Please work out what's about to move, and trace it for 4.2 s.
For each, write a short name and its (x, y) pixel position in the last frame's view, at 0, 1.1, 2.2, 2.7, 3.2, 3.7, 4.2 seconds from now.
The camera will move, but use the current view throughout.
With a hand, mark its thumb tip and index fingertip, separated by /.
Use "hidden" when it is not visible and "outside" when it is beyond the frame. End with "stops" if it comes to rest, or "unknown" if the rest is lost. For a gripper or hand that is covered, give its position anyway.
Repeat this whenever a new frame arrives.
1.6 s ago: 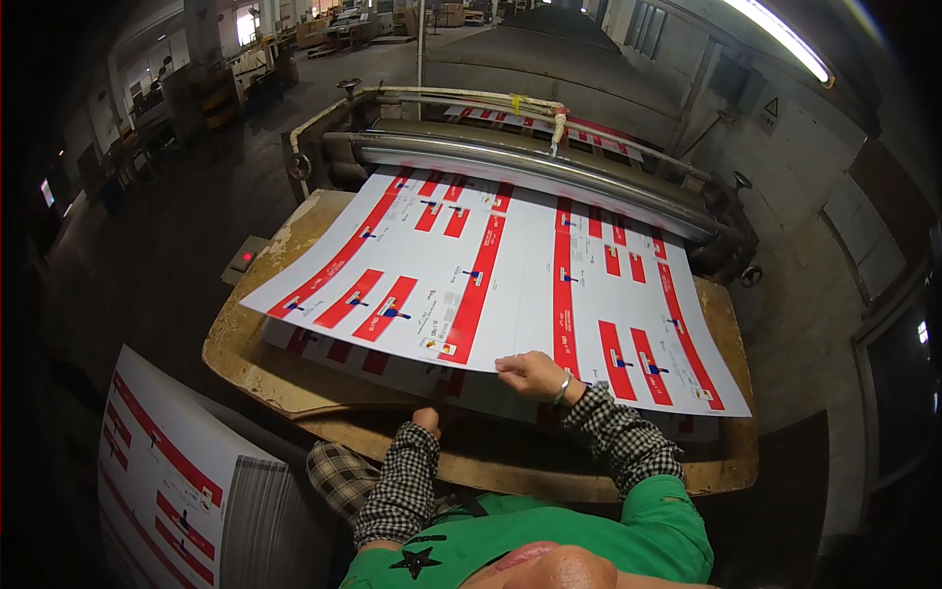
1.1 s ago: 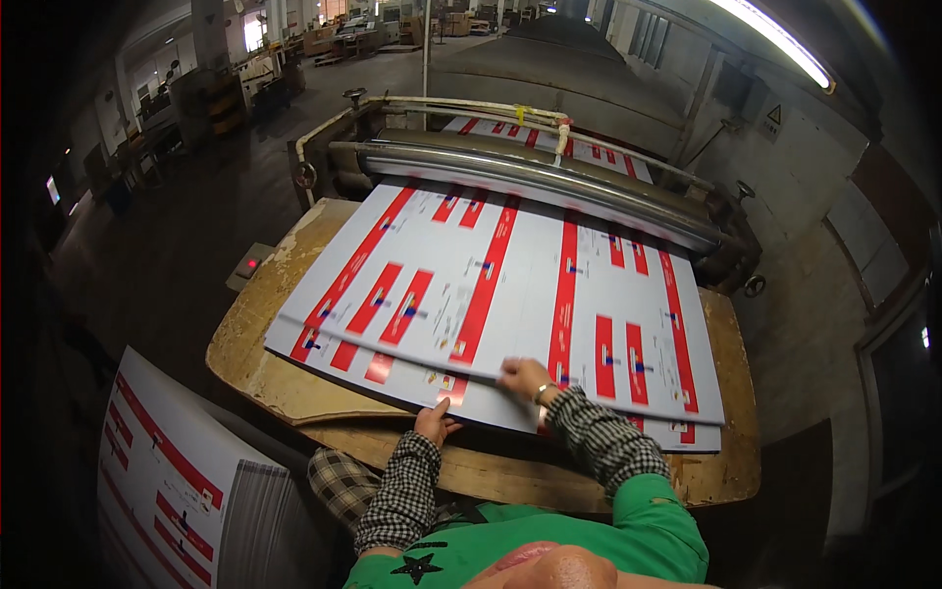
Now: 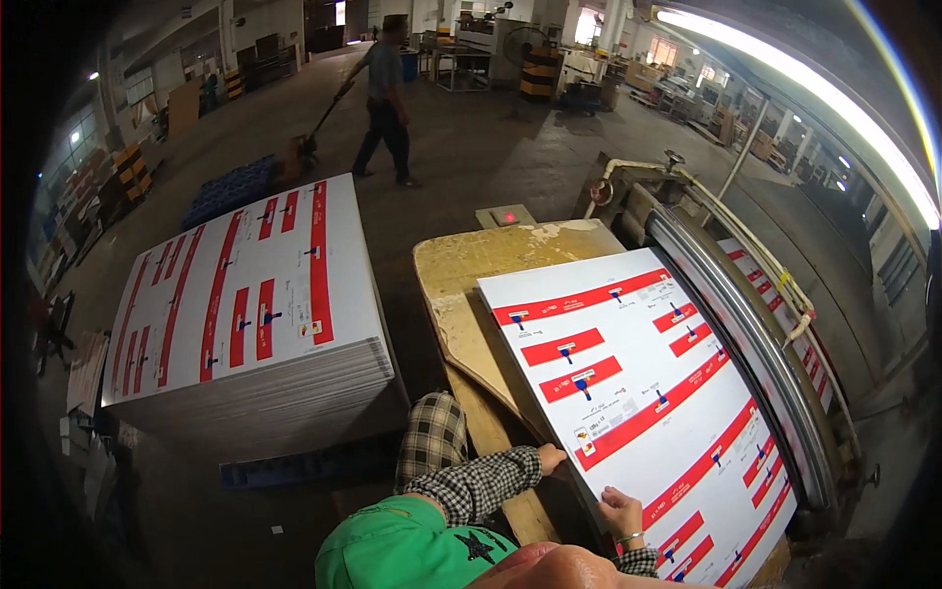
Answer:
red and white printed sheet: (680, 420) (775, 318) hidden hidden hidden hidden hidden
red and white printed sheet: hidden (678, 420) (726, 397) hidden hidden hidden hidden
red and white printed sheet: hidden hidden (643, 451) (685, 417) (697, 412) (731, 391) (731, 391)
red and white printed sheet: hidden hidden hidden (563, 413) (563, 413) (676, 427) (691, 418)
right hand: (602, 502)/(607, 495) (590, 508)/(618, 479) (599, 494)/(626, 471) (633, 497)/(635, 483) (628, 486)/(633, 482) (613, 493)/(632, 478) (596, 514)/(612, 493)

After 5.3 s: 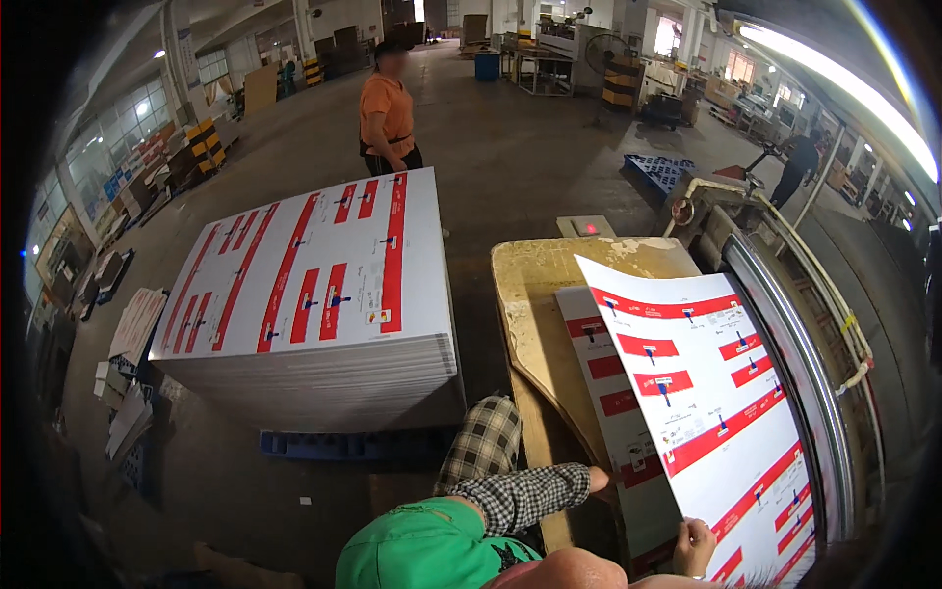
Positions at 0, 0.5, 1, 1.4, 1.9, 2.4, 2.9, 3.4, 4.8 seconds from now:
red and white printed sheet: (736, 449) (753, 447) (784, 426) (784, 426) hidden hidden hidden hidden hidden
red and white printed sheet: (626, 427) (626, 427) (728, 463) (749, 461) (774, 441) (774, 441) (774, 441) hidden hidden
red and white printed sheet: hidden hidden hidden hidden (664, 490) (748, 462) (750, 460) (750, 454) (849, 352)
left hand: (609, 478)/(602, 486) (626, 476)/(624, 481) (620, 484)/(620, 486) (599, 474)/(597, 480) (620, 473)/(621, 478) (623, 475)/(625, 478) (622, 484)/(621, 485) (614, 477)/(610, 483) (617, 483)/(621, 484)
right hand: (682, 526)/(683, 526) (668, 513)/(674, 512) (653, 522)/(661, 509) (644, 528)/(651, 516) (656, 499)/(673, 494) (615, 521)/(648, 501) (635, 517)/(648, 509) (639, 522)/(644, 523) (647, 515)/(650, 517)

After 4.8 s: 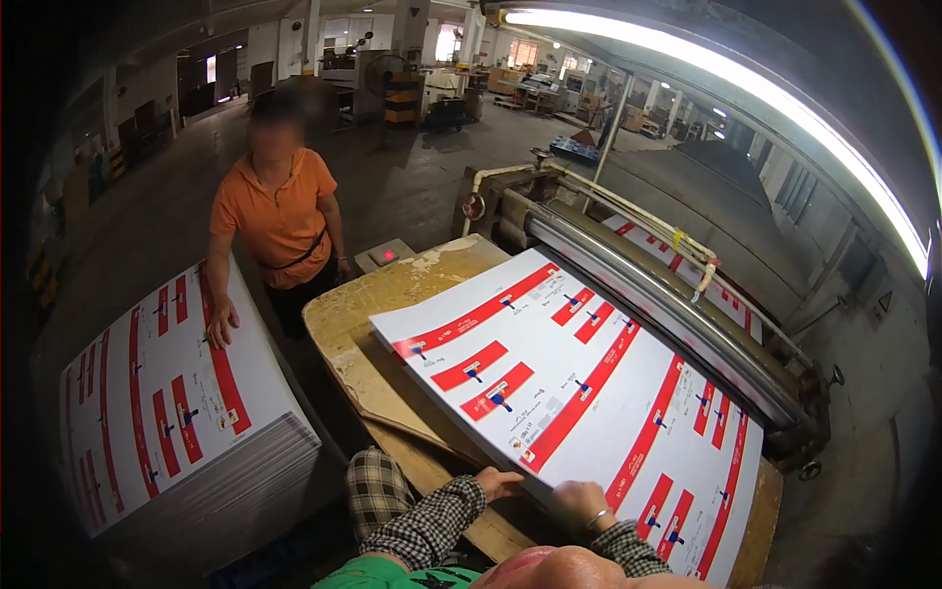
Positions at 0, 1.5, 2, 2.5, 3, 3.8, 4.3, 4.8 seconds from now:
red and white printed sheet: (618, 405) (667, 276) hidden hidden hidden hidden hidden hidden
red and white printed sheet: hidden (613, 402) (637, 368) hidden hidden hidden hidden hidden
red and white printed sheet: hidden hidden (575, 442) (607, 401) (613, 399) hidden hidden hidden
red and white printed sheet: hidden hidden hidden (495, 416) (534, 412) (609, 401) (611, 406) (638, 361)
right hand: (560, 491)/(564, 491) (563, 494)/(563, 482) (551, 486)/(566, 461) (595, 470)/(589, 456) (568, 490)/(566, 481) (594, 472)/(590, 463) (565, 499)/(565, 491) (547, 509)/(564, 471)

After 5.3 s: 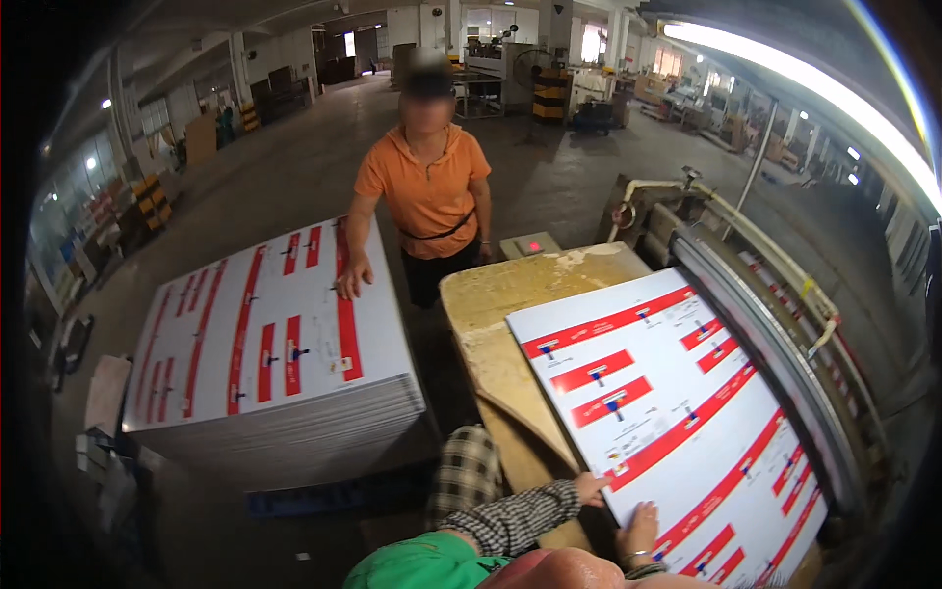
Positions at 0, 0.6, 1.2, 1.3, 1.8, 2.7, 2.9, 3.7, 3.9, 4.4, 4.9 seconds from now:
red and white printed sheet: (714, 439) (718, 440) (743, 414) (743, 414) hidden hidden hidden hidden hidden hidden hidden
red and white printed sheet: hidden (682, 462) (682, 462) (682, 462) (713, 434) (749, 393) (749, 393) hidden hidden hidden hidden
red and white printed sheet: hidden hidden hidden hidden (587, 438) (705, 446) (710, 444) (736, 420) (747, 422) hidden hidden
red and white printed sheet: hidden hidden hidden hidden hidden hidden (598, 442) (598, 442) (598, 442) (717, 438) (721, 437)
left hand: (612, 477)/(612, 480) (595, 491)/(589, 498) (611, 482)/(611, 483) (611, 486)/(612, 486) (602, 488)/(597, 489) (610, 494)/(613, 490) (601, 491)/(601, 495) (610, 482)/(613, 485) (611, 486)/(614, 486) (597, 490)/(588, 499) (609, 483)/(609, 488)
right hand: (615, 534)/(643, 506) (663, 517)/(663, 510) (625, 518)/(648, 494) (614, 530)/(642, 501) (669, 514)/(669, 503) (624, 523)/(642, 502) (663, 507)/(662, 498) (656, 498)/(666, 490) (617, 528)/(646, 494) (667, 509)/(669, 499) (650, 514)/(658, 505)

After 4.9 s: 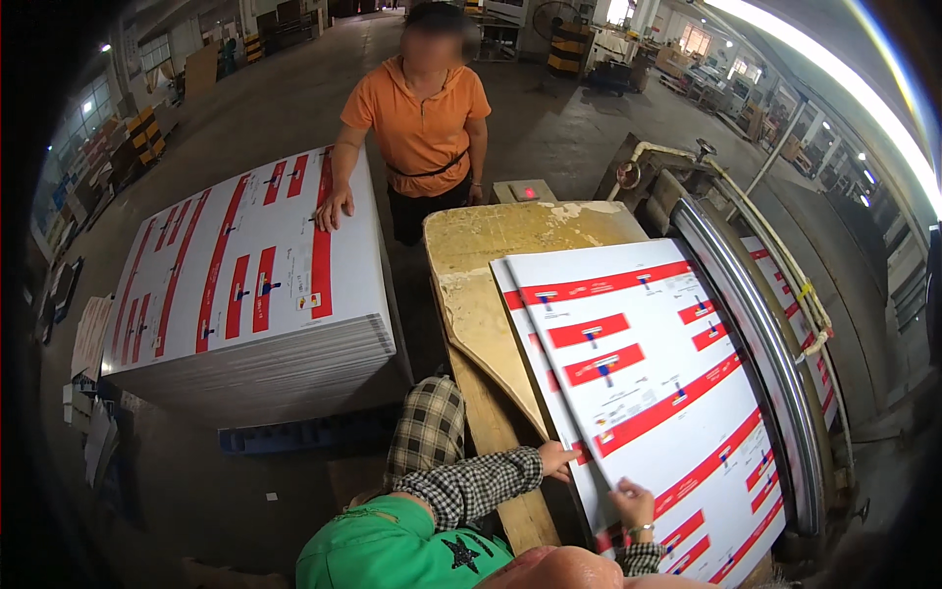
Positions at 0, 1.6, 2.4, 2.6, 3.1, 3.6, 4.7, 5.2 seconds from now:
red and white printed sheet: (699, 427) (799, 330) hidden hidden hidden hidden hidden hidden
red and white printed sheet: (581, 479) (692, 429) hidden hidden hidden hidden hidden hidden
red and white printed sheet: hidden hidden (690, 437) (693, 437) (719, 411) (741, 393) hidden hidden
red and white printed sheet: hidden hidden (571, 421) (571, 421) (571, 421) (687, 433) (726, 407) hidden
red and white printed sheet: hidden hidden hidden hidden hidden (574, 445) (574, 445) (688, 430)
left hand: (578, 454)/(577, 458) (570, 457)/(574, 458) (563, 458)/(559, 463) (558, 461)/(555, 460) (581, 452)/(583, 455) (577, 460)/(573, 459) (580, 461)/(583, 457) (551, 460)/(544, 464)
right hand: (616, 494)/(625, 485) (605, 491)/(609, 485) (640, 488)/(639, 476) (618, 494)/(620, 483) (624, 469)/(635, 465) (615, 490)/(618, 477) (580, 500)/(607, 475) (620, 497)/(621, 486)

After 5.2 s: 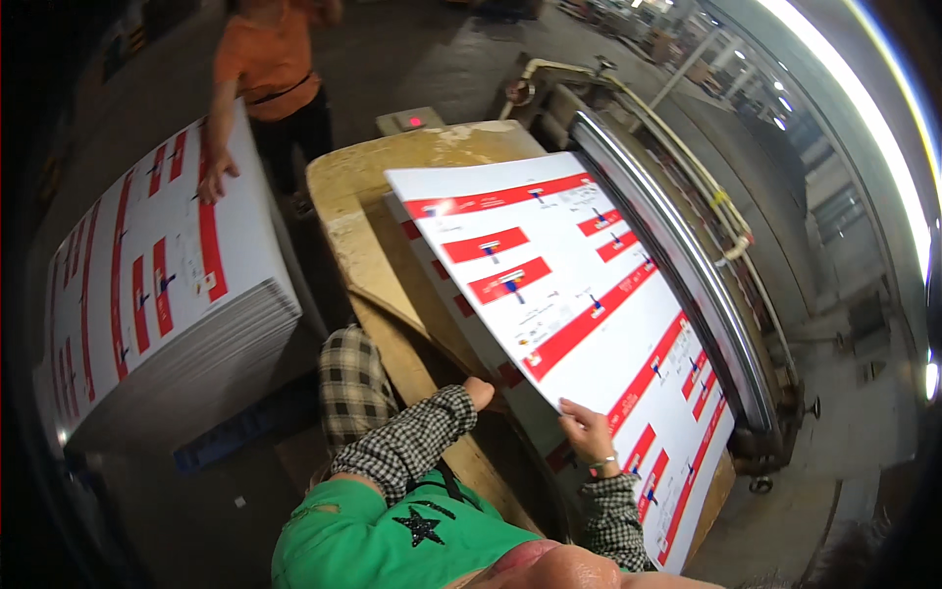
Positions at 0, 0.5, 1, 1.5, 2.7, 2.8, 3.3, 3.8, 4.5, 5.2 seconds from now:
red and white printed sheet: (621, 339) (644, 329) (665, 301) (665, 301) hidden hidden hidden hidden hidden hidden
red and white printed sheet: (508, 383) (508, 383) (612, 342) (622, 344) (670, 289) hidden hidden hidden hidden hidden
red and white printed sheet: hidden hidden hidden (491, 327) (617, 343) (618, 337) (622, 341) (659, 308) (659, 308) hidden
red and white printed sheet: hidden hidden hidden hidden (487, 339) (487, 339) (487, 339) (487, 339) (621, 342) (621, 341)
left hand: (485, 393)/(479, 397) (501, 379)/(502, 386) (509, 385)/(511, 383) (494, 384)/(493, 391) (503, 386)/(498, 394) (495, 385)/(487, 395) (504, 379)/(505, 387) (509, 383)/(511, 385) (507, 388)/(510, 383) (497, 380)/(499, 380)
right hand: (565, 418)/(564, 407) (556, 393)/(566, 386) (517, 431)/(539, 395) (577, 405)/(575, 399) (568, 413)/(565, 401) (574, 414)/(570, 402) (548, 422)/(547, 413) (522, 437)/(547, 393) (522, 429)/(539, 412) (533, 422)/(536, 415)

